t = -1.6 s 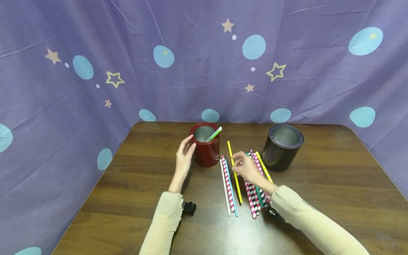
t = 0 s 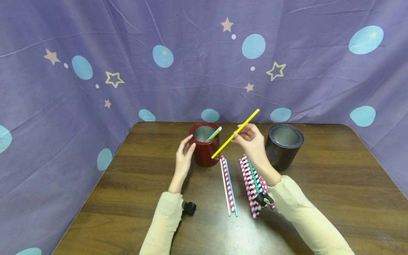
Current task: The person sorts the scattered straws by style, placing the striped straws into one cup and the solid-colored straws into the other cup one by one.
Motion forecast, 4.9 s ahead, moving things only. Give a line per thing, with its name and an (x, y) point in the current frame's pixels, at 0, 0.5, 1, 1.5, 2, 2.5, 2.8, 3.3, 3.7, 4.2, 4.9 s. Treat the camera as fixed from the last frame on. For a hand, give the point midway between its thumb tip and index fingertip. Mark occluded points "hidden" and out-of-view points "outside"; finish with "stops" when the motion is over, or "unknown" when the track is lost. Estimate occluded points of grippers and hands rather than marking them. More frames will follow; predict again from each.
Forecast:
yellow straw: (235, 134) (236, 123) (230, 123) (218, 132) (210, 138) stops
right hand: (232, 131) (232, 121) (228, 121) (221, 122) (222, 133) (223, 147) (223, 155) (224, 164) (224, 169) (224, 172) (223, 173)

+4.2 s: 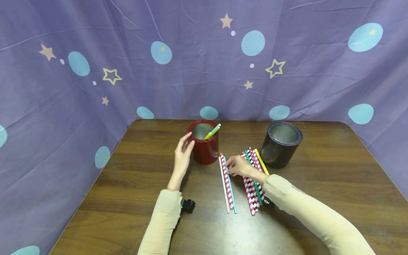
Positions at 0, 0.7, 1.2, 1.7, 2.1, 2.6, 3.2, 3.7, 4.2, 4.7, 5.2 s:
light blue straw: (230, 185) (230, 186) (230, 186) (234, 186) (234, 186) (235, 186) (236, 180) (234, 172) (234, 162) (234, 146) (237, 131)
right hand: (223, 170) (222, 171) (222, 172) (223, 172) (223, 172) (223, 172) (226, 164) (229, 156) (232, 147) (234, 136) (239, 124)

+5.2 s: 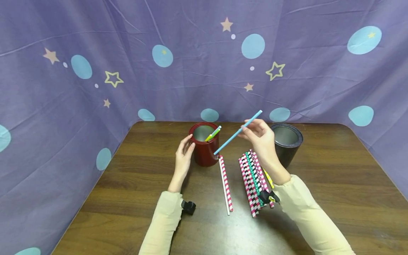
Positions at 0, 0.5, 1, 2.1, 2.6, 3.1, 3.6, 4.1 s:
light blue straw: (238, 132) (236, 124) (224, 128) (214, 133) stops
right hand: (240, 126) (239, 119) (227, 123) (214, 144) (214, 155) (214, 163) (215, 169) (216, 171)

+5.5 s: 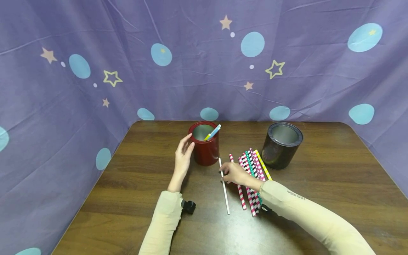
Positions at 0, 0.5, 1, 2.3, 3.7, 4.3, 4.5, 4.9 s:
white straw: (224, 186) (226, 186) (226, 186) (228, 180) (229, 161) (231, 148) (232, 142) (234, 132)
right hand: (216, 175) (216, 177) (217, 176) (220, 170) (225, 153) (228, 140) (229, 136) (229, 129)

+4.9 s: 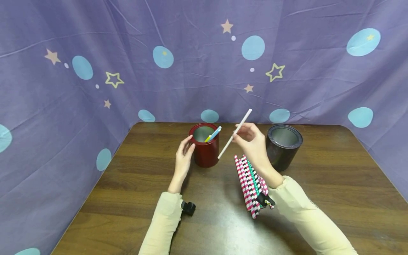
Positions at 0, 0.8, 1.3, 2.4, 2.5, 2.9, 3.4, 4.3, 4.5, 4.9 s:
white straw: (235, 134) (231, 121) (224, 124) (212, 136) stops
right hand: (230, 130) (228, 119) (222, 121) (227, 130) (229, 131) (241, 135) (260, 138) (285, 145) (287, 146) (288, 148)

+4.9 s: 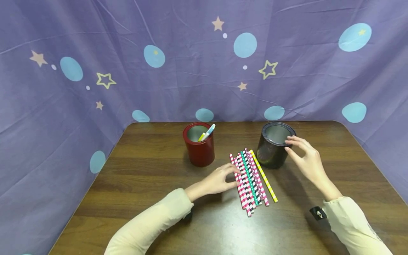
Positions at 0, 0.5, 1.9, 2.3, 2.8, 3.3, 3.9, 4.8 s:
red and white striped straw: (237, 181) (237, 181) (236, 182) (235, 180) (237, 175) (240, 169) (243, 154) (244, 124)
left hand: (235, 179) (236, 185) (233, 193) (233, 190) (237, 182) (239, 173) (241, 155) (237, 125)

